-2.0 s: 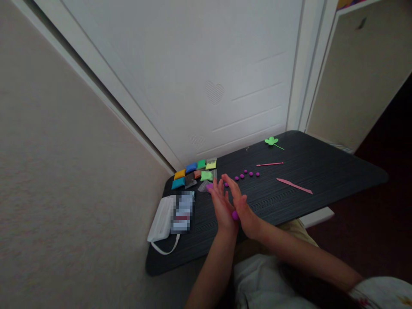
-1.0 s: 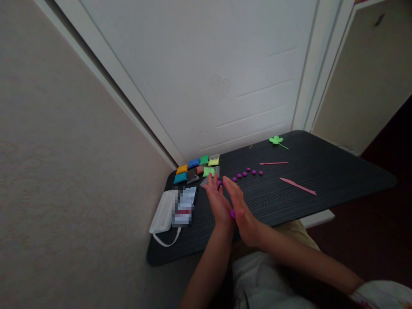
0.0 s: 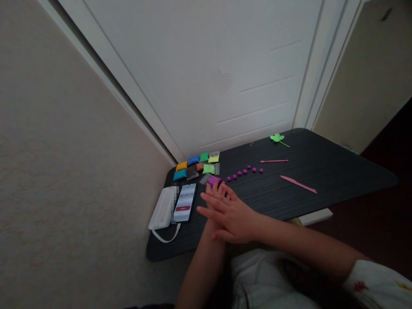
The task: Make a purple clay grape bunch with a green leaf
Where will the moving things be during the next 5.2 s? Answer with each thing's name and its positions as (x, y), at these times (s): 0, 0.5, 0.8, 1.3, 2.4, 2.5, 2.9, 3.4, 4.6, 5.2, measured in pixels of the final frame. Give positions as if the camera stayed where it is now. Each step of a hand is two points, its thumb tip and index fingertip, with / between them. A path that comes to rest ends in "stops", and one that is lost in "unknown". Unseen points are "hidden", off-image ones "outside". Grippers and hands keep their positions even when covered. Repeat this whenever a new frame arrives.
right hand: (210, 242)/(197, 212) (209, 263)/(189, 236) (209, 251)/(191, 223) (212, 252)/(196, 220) (208, 250)/(193, 221) (210, 240)/(199, 210) (209, 231)/(201, 203) (213, 233)/(203, 207) (216, 227)/(208, 203) (231, 202)/(226, 181)

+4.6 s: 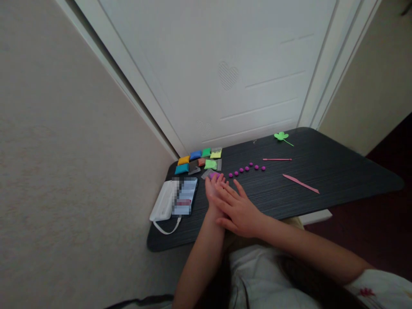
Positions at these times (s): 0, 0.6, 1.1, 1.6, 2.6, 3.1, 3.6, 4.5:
large purple clay ball: hidden (236, 192) (234, 188) (226, 202) hidden hidden (229, 203) (243, 197)
left hand: (210, 178)/(218, 170) (224, 181)/(231, 179) (235, 192)/(234, 181) (217, 183)/(229, 177) (213, 181)/(220, 167) (217, 190)/(221, 175) (221, 185)/(232, 180) (237, 194)/(242, 192)
right hand: (217, 222)/(209, 198) (232, 197)/(228, 177) (240, 195)/(234, 181) (231, 207)/(226, 197) (209, 207)/(205, 179) (213, 211)/(209, 185) (226, 179)/(222, 165) (244, 201)/(240, 192)

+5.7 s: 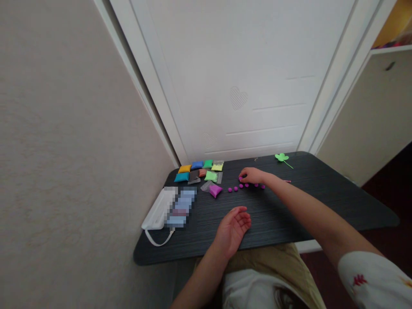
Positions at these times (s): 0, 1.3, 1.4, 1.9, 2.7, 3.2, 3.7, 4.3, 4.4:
large purple clay ball: (241, 179) (244, 179) (244, 179) (244, 179) (245, 210) (256, 236) (255, 245) (244, 233) (236, 224)
left hand: (238, 211)/(245, 209) (238, 211)/(244, 209) (238, 211)/(244, 209) (238, 211)/(244, 209) (245, 217)/(243, 204) (255, 247)/(253, 221) (259, 255)/(255, 239) (245, 235)/(249, 228) (233, 222)/(242, 225)
right hand: (241, 180)/(239, 180) (248, 177)/(242, 175) (248, 178)/(242, 176) (246, 178)/(242, 178) (252, 217)/(248, 209) (259, 242)/(258, 225) (262, 241)/(262, 224) stops

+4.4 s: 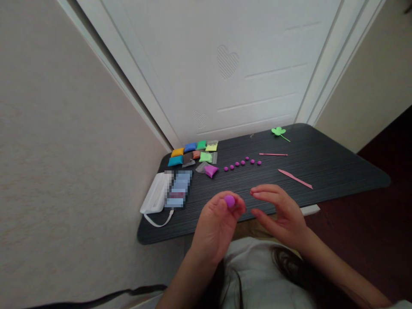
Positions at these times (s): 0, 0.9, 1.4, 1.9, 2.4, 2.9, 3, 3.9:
large purple clay ball: (229, 201) (244, 209) (247, 211) (251, 210) (245, 211) (246, 213) stops
left hand: (225, 199)/(235, 201) (246, 220)/(247, 204) (245, 219)/(249, 207) (232, 212)/(236, 199) (242, 215)/(246, 203) (251, 222)/(246, 209) (251, 221)/(246, 208) (244, 219)/(244, 210)
right hand: (257, 213)/(255, 197) (262, 218)/(257, 201) (256, 214)/(244, 209) (250, 221)/(255, 207) (252, 220)/(242, 203) (252, 219)/(248, 213) (253, 220)/(249, 213) (256, 222)/(254, 218)

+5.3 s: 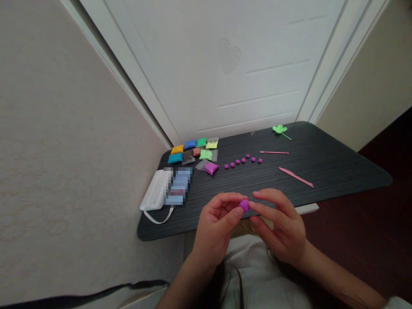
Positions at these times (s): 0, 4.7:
left hand: (243, 211)/(241, 200) (205, 181)/(220, 166)
right hand: (257, 220)/(253, 208) (225, 215)/(214, 179)

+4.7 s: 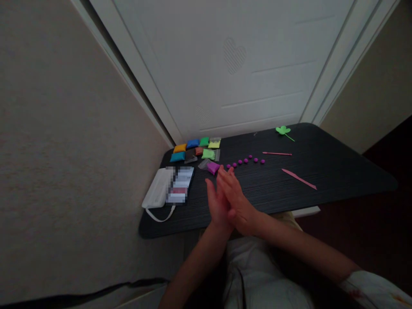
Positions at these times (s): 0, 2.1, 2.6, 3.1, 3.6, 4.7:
large purple clay ball: hidden hidden (231, 202) (232, 203) (238, 196) (242, 194)
left hand: (208, 180)/(223, 166) (212, 198)/(214, 173) (223, 185)/(236, 181) (223, 183)/(238, 180) (233, 188)/(238, 183) (242, 195)/(240, 183)
right hand: (228, 215)/(217, 179) (215, 213)/(211, 182) (249, 198)/(243, 185) (235, 210)/(232, 200) (242, 200)/(237, 191) (243, 198)/(240, 189)

